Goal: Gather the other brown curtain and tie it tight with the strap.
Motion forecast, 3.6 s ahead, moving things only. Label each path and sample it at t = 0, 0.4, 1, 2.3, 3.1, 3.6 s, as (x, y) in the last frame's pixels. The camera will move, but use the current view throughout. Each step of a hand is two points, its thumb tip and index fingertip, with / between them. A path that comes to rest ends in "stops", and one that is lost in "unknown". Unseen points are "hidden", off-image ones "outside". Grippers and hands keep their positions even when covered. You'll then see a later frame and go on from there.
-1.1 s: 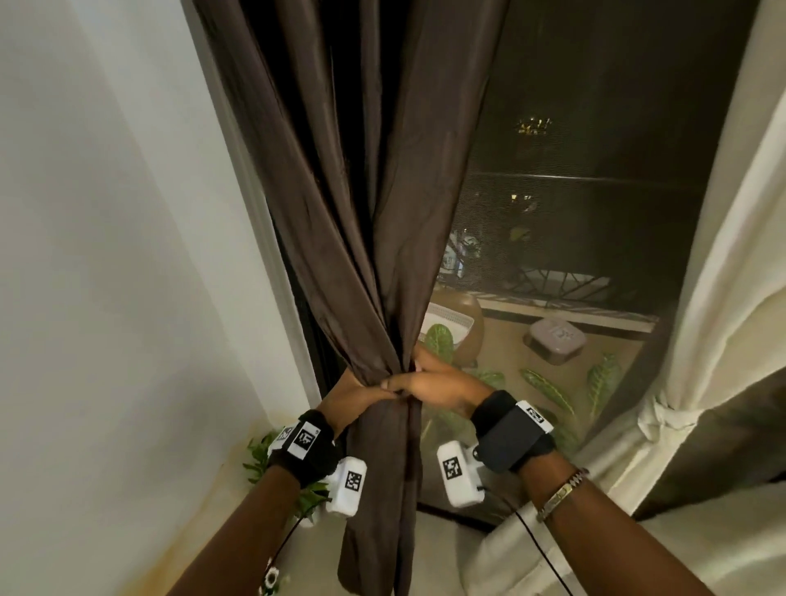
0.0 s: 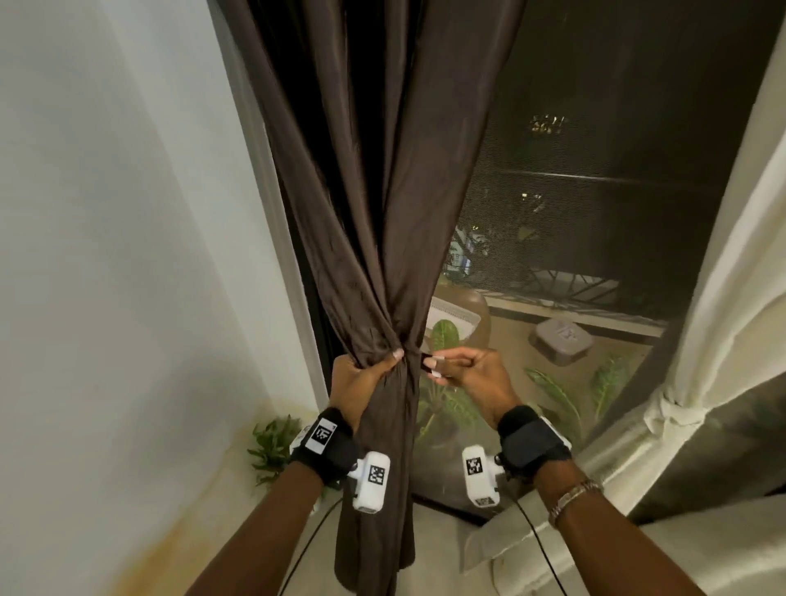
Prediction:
brown curtain: (387, 252) (385, 255) (375, 252) (384, 255) (381, 255) (371, 253)
thin curtain tie strap: (421, 355) (389, 363) (379, 379) (392, 368) (384, 365) (379, 366)
left hand: (398, 352)/(390, 358) (389, 365)/(375, 370) (369, 409)/(380, 387) (389, 368)/(373, 383) (388, 365)/(397, 381) (363, 371)/(367, 368)
right hand: (430, 365)/(432, 359) (393, 365)/(383, 360) (399, 370)/(379, 337) (401, 377)/(402, 376) (392, 363)/(386, 353) (401, 391)/(380, 359)

